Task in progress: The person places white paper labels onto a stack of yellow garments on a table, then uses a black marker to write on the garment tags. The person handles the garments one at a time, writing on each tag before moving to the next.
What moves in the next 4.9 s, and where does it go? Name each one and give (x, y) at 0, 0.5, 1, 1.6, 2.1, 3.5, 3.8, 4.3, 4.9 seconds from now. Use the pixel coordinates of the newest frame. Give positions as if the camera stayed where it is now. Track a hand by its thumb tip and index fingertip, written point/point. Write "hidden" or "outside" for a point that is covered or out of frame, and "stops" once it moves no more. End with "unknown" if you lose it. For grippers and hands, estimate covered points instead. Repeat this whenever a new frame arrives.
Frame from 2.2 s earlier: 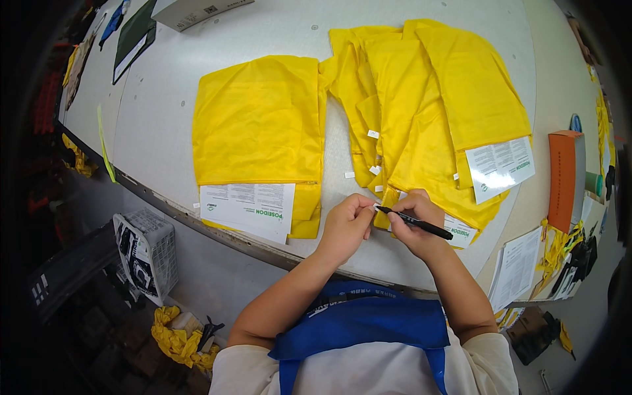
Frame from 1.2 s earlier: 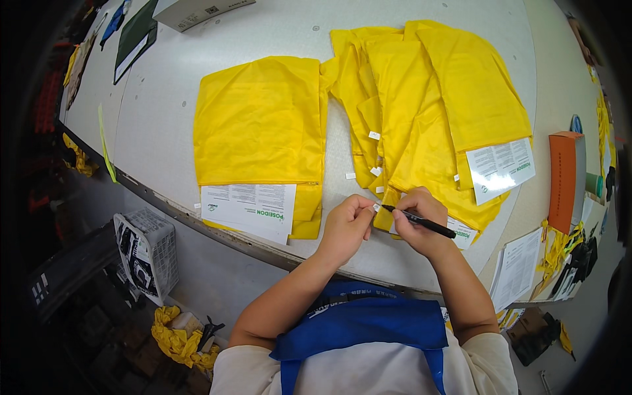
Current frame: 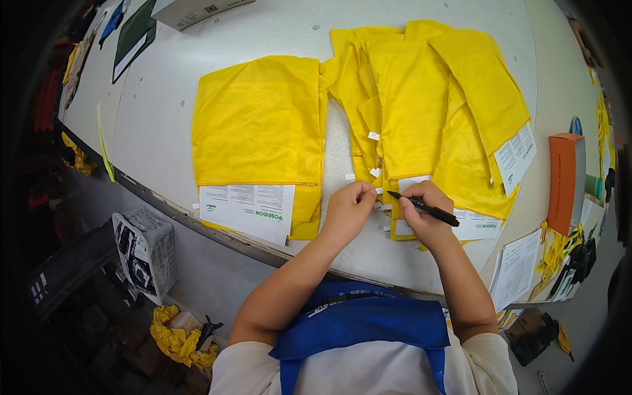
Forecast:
black marker: (427, 209) (421, 224) (419, 247) (427, 207) (412, 210) (465, 202) (434, 166) (465, 176) (417, 194)
yellow fabric bag with white leaflet: (489, 101) (489, 101) (489, 101) (489, 101) (489, 101) (489, 101) (499, 90) (505, 83) (505, 83)
fanned pile of yellow fabric bags: (419, 126) (419, 126) (419, 126) (419, 126) (419, 126) (429, 124) stops
left hand: (376, 197)/(375, 198) (381, 209)/(380, 212) (382, 227)/(382, 227) (382, 222)/(381, 215) (383, 207)/(383, 203) (396, 171)/(392, 168) (427, 191)/(428, 183) (376, 186)/(369, 169) (373, 173)/(376, 174)
right hand: (400, 203)/(406, 199) (401, 215)/(407, 214) (402, 241)/(405, 239) (404, 211)/(413, 192) (400, 219)/(405, 201) (445, 199)/(452, 186) (423, 162)/(420, 150) (448, 165)/(447, 154) (396, 188)/(400, 183)

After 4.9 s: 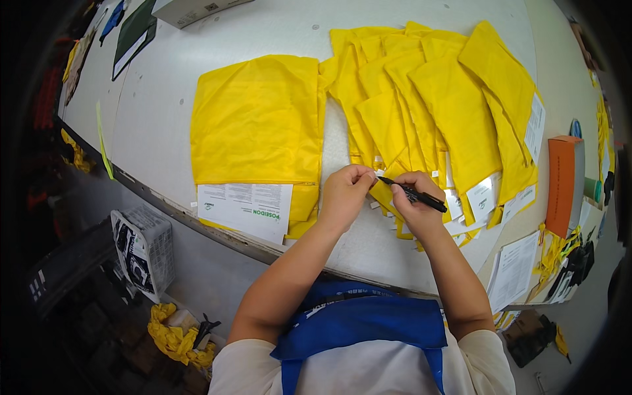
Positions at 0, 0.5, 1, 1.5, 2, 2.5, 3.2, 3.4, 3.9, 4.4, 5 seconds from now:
black marker: (415, 195) (417, 189) (422, 190) (438, 203) (458, 222) (457, 237) (442, 269) (439, 268) (454, 259) (455, 254) (442, 265)
yellow fabric bag with white leaflet: (504, 85) (504, 85) (504, 85) (508, 81) (522, 85) stops
fanned pile of yellow fabric bags: (432, 124) (432, 124) (432, 124) (436, 123) (439, 123) (443, 124) (448, 138) stops
left hand: (371, 173)/(374, 174) (375, 170)/(376, 172) (375, 181)/(372, 176) (365, 187)/(363, 180) (395, 216)/(394, 203) (414, 186)/(404, 176) (407, 245)/(405, 244) (405, 245)/(404, 246) (407, 246)/(406, 244) (406, 239)/(403, 235) (407, 246)/(407, 247)
right hand: (394, 189)/(398, 183) (397, 182)/(401, 178) (398, 186)/(403, 171) (430, 206)/(431, 193) (440, 219)/(453, 208) (444, 232)/(449, 217) (428, 262)/(435, 261) (425, 262)/(432, 260) (439, 253)/(444, 245) (438, 245)/(441, 238) (426, 260)/(431, 258)

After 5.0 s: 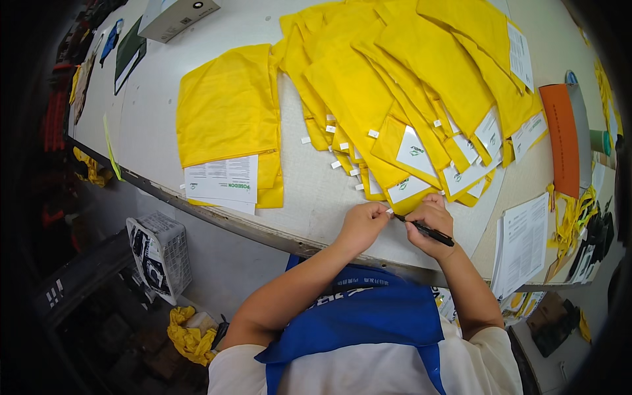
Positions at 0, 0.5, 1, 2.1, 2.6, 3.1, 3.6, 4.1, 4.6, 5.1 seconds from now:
black marker: (427, 230) (427, 229) (389, 165) (402, 143) (454, 119) (421, 183) (419, 169) (392, 147) (404, 168) (402, 180)
left hand: (389, 214)/(391, 216) (389, 215)/(391, 216) (389, 209)/(385, 202) (355, 154)/(349, 139) (380, 177)/(375, 168) (380, 171)/(378, 174) (369, 162)/(364, 157) (348, 139)/(348, 143) (347, 157)/(346, 159) (355, 170)/(353, 173)
right hand: (408, 225)/(412, 222) (408, 223)/(413, 220) (382, 172)/(378, 148) (396, 145)/(398, 137) (437, 121)/(437, 103) (401, 177)/(406, 176) (394, 161)/(401, 157) (369, 143)/(375, 140) (379, 160)/(386, 158) (378, 175)/(386, 172)

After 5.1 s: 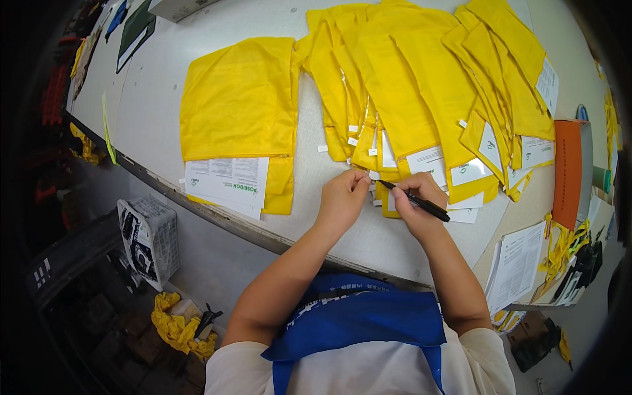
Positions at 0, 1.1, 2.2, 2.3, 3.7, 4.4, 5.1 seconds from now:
black marker: (417, 201) (402, 210) (406, 209) (409, 208) (463, 183) (440, 183) (443, 164)
left hand: (368, 182)/(365, 185) (368, 190)/(365, 188) (368, 189)/(367, 188) (365, 184)/(362, 182) (374, 172)/(371, 166) (367, 182)/(366, 172) (374, 177)/(373, 177)
right hand: (393, 193)/(402, 191) (383, 202)/(390, 201) (394, 217)/(395, 194) (397, 216)/(395, 194) (449, 172)/(457, 160) (428, 182)/(433, 169) (441, 174)/(440, 154)

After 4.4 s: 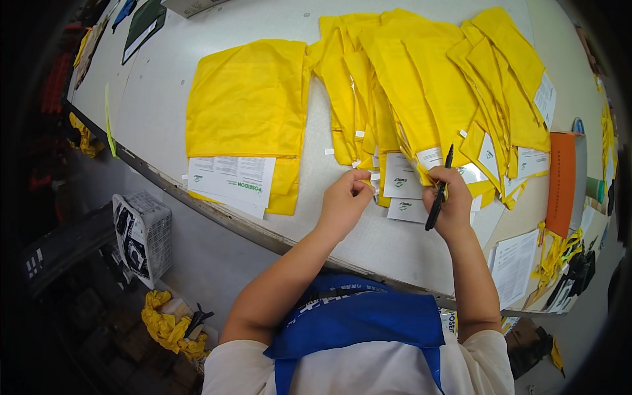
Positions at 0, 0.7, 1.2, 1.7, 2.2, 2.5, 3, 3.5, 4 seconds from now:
black marker: (440, 189) (443, 172) (415, 193) (422, 197) (394, 199) (393, 197) (397, 184) (398, 179) (398, 151)
left hand: (370, 186)/(368, 177) (376, 181)/(375, 182) (372, 178)/(375, 182) (368, 180)/(370, 181) (355, 186)/(354, 185) (356, 184)/(356, 187) (354, 167)/(353, 168) (354, 166)/(353, 169) (356, 137)/(352, 138)
right hand: (428, 188)/(434, 175) (441, 180)/(440, 162) (396, 190)/(399, 184) (401, 190)/(405, 186) (377, 195)/(381, 191) (375, 193)/(379, 189) (379, 179)/(383, 173) (379, 174)/(383, 169) (379, 146)/(383, 142)

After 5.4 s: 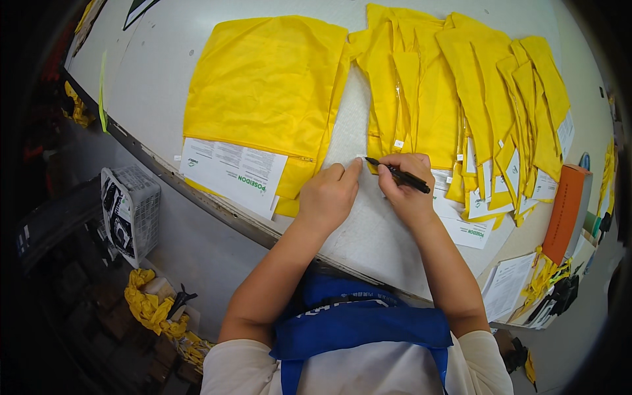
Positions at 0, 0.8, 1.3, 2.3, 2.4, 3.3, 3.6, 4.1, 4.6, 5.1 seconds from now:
black marker: (400, 175) (422, 185) (449, 185) (439, 192) (439, 189) (493, 184) (485, 191) (473, 228) (441, 233) (483, 229)
fanned pile of yellow fabric bags: (462, 116) (462, 116) (465, 119) (469, 121) (469, 121) (472, 120) (473, 120) (474, 122) stops
left hand: (352, 180)/(361, 161) (388, 190)/(392, 176) (383, 186)/(382, 172) (387, 180)/(386, 173) (386, 178)/(384, 171) (394, 188)/(394, 175) (376, 181)/(378, 170) (385, 197)/(394, 185) (406, 211)/(405, 207) (411, 216)/(420, 203)
right hand: (380, 169)/(384, 165) (395, 198)/(411, 175) (422, 183)/(435, 171) (416, 201)/(433, 179) (421, 198)/(433, 176) (473, 192)/(490, 166) (466, 199)/(479, 176) (461, 219)/(462, 207) (428, 236)/(436, 222) (471, 218)/(477, 213)

